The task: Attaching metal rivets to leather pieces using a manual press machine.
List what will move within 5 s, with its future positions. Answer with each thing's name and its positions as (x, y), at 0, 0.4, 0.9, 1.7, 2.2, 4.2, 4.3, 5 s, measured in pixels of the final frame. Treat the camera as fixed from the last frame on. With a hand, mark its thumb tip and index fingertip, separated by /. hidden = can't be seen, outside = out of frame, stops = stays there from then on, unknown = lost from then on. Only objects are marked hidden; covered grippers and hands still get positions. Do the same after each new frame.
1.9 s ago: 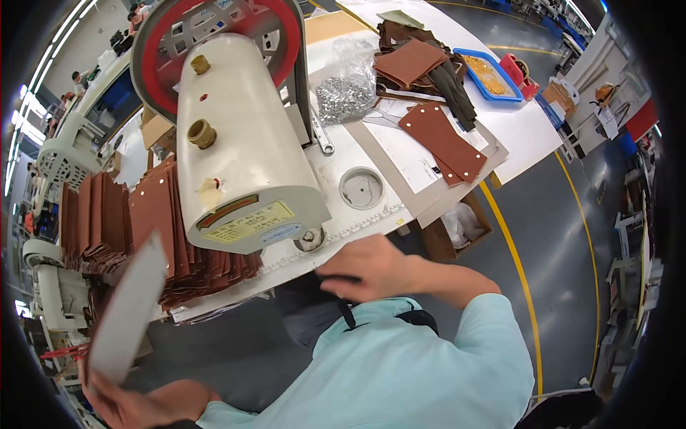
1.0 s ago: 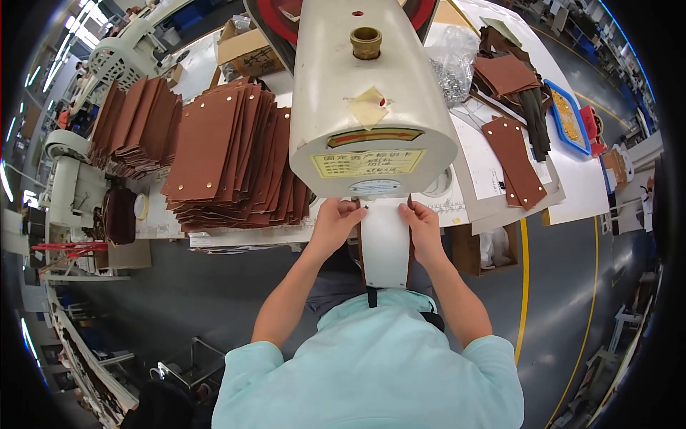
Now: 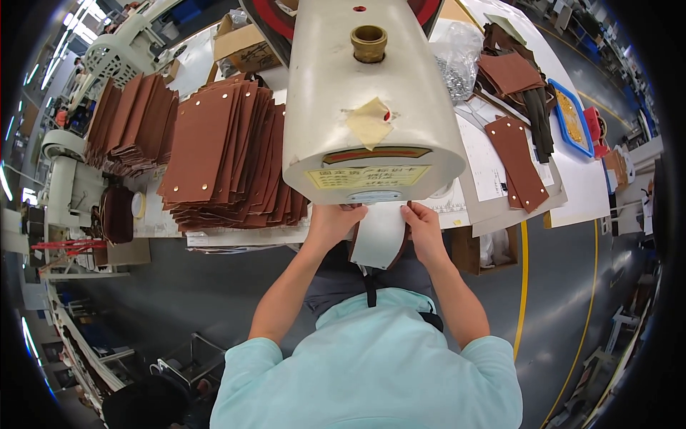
brown leather panel with white backing and rivets: (379, 232) (372, 232) (348, 224) (354, 230) (365, 255) (362, 231) stops
left hand: (364, 208)/(361, 194) (353, 213)/(351, 193) (325, 193)/(332, 174) (299, 199)/(300, 183) (336, 265)/(338, 254) (346, 224)/(344, 215) (349, 216)/(346, 208) (345, 211)/(345, 204)
right hand: (403, 207)/(396, 208) (376, 204)/(373, 199) (354, 196)/(353, 185) (385, 241)/(388, 228) (378, 226)/(380, 222) (374, 202)/(375, 183) (374, 204)/(375, 184) (382, 223)/(384, 216)

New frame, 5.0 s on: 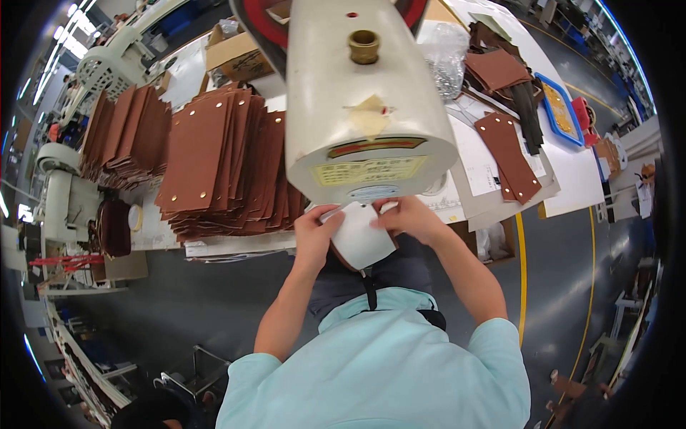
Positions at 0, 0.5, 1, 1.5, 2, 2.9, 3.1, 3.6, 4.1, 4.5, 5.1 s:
brown leather panel with white backing and rivets: (360, 233) (553, 175) (509, 156) stops
brown leather panel with white backing and rivets: (193, 156) (193, 156) (183, 139) (134, 151) (270, 305) (366, 259) (381, 254) (381, 246) (374, 240) (379, 240) (493, 261)
left hand: (340, 215)/(339, 208) (228, 212)/(212, 199) (158, 184)/(159, 184) (86, 176)/(93, 178) (174, 296)/(176, 284) (346, 242)/(345, 230) (354, 224)/(354, 211) (358, 210)/(355, 200) (352, 213)/(351, 198) (351, 223)/(345, 208) (422, 268)/(426, 268)
right hand: (377, 224)/(378, 217) (557, 181)/(560, 168) (412, 219)/(411, 213) (361, 255)/(363, 250) (362, 285)/(359, 276) (375, 240)/(371, 240) (390, 227)/(385, 224) (398, 206)/(389, 207) (391, 207)/(383, 210) (394, 215)/(385, 215) (489, 315)/(484, 318)

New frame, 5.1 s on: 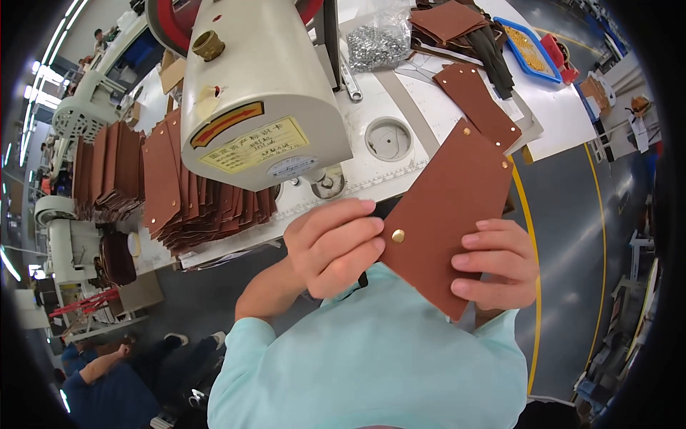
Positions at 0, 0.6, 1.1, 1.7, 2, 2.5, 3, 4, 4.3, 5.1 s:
brown leather panel with white backing and rivets: (448, 217) (491, 213) (503, 216) (488, 227) (482, 241) (372, 226) (345, 209) (345, 205) (340, 226) (333, 218)
left hand: (375, 236)/(374, 235) (412, 220)/(399, 240) (414, 228)/(392, 260) (423, 212)/(417, 240) (419, 224)/(413, 248) (342, 224)/(334, 212) (328, 185)/(323, 175) (324, 184)/(319, 176) (293, 232)/(286, 216) (330, 190)/(325, 183)
right hand: (463, 281)/(456, 284) (503, 259)/(499, 265) (513, 260)/(507, 268) (513, 243)/(517, 242) (509, 252)/(513, 250) (364, 196)/(365, 195) (337, 182)/(336, 166) (361, 193)/(359, 185) (397, 202)/(394, 195) (343, 175)/(337, 159)

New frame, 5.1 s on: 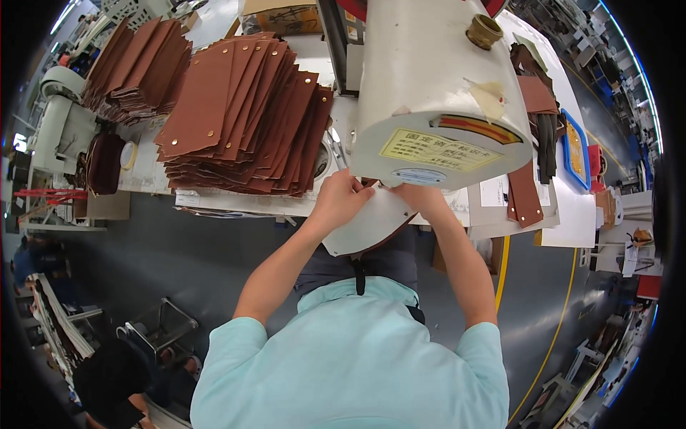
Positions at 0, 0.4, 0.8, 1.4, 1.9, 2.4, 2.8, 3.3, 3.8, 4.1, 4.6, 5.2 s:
brown leather panel with white backing and rivets: (367, 221) (363, 222) (370, 218) (369, 215) (371, 212) (577, 186) (525, 178) stops
brown leather panel with white backing and rivets: (197, 101) (197, 101) (197, 101) (197, 101) (197, 101) (196, 95) (115, 145) (327, 257) (387, 234) (387, 225) (387, 219) (378, 219)
left hand: (370, 192)/(366, 184) (359, 197)/(357, 189) (351, 203)/(346, 194) (368, 183)/(367, 169) (363, 180)/(364, 173) (210, 136)/(200, 127) (68, 181)/(68, 169) (325, 254)/(319, 222) (373, 194)/(372, 191) (374, 188)/(372, 185) (368, 192)/(366, 188) (371, 182)/(371, 166)
right hand: (387, 184)/(388, 166) (396, 210)/(393, 199) (387, 186)/(388, 169) (384, 184)/(386, 167) (392, 201)/(393, 188) (571, 202)/(574, 194) (427, 226)/(433, 205) (347, 266)/(337, 230) (411, 198)/(403, 194) (410, 191)/(402, 190) (411, 191)/(405, 188) (384, 188)/(385, 170)

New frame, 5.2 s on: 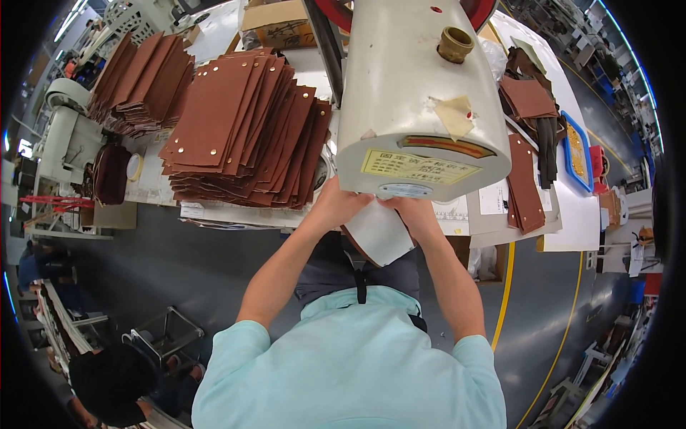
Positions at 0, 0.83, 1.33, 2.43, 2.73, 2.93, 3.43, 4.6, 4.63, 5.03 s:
brown leather panel with white backing and rivets: (377, 230) (374, 227) (371, 244) (359, 234) (377, 231) (380, 221) (381, 215) (370, 222) stops
left hand: (369, 193)/(370, 177) (371, 191)/(367, 168) (335, 214)/(335, 195) (360, 203)/(359, 203) (383, 196)/(380, 196) (377, 191)/(373, 194) (372, 186)/(371, 191) (368, 195)/(363, 182) stops
right hand: (382, 198)/(384, 181) (384, 202)/(384, 182) (418, 254)/(415, 245) (377, 195)/(380, 178) (399, 190)/(402, 173) (400, 186)/(399, 164) (417, 181)/(415, 163) (382, 194)/(387, 186) stops

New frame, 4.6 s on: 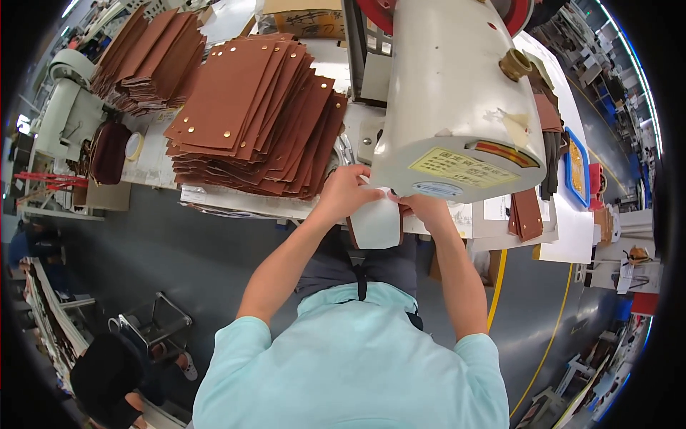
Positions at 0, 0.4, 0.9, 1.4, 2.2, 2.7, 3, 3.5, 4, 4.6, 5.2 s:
brown leather panel with white backing and rivets: (375, 219) (372, 217) (509, 238) (533, 191) stops
brown leather panel with white backing and rivets: (217, 94) (217, 94) (229, 90) (203, 78) (387, 243) (393, 233) (392, 233) (390, 231) (393, 227) (381, 225) (373, 236)
left hand: (378, 192)/(373, 178) (375, 188)/(371, 177) (243, 140)/(230, 124) (159, 103)/(159, 94) (356, 251)/(357, 220) (379, 203)/(375, 201) (379, 200)/(378, 190) (377, 202)/(377, 188) (376, 202)/(376, 188) (377, 193)/(379, 174) (319, 209)/(316, 184)
right hand: (392, 193)/(397, 185) (395, 195)/(396, 183) (534, 233)/(534, 224) (494, 179)/(501, 183) (394, 249)/(394, 233) (415, 207)/(409, 204) (417, 202)/(408, 202) (417, 205)/(409, 208) (417, 201)/(411, 201) (393, 196)/(395, 179) (416, 243)/(417, 237)

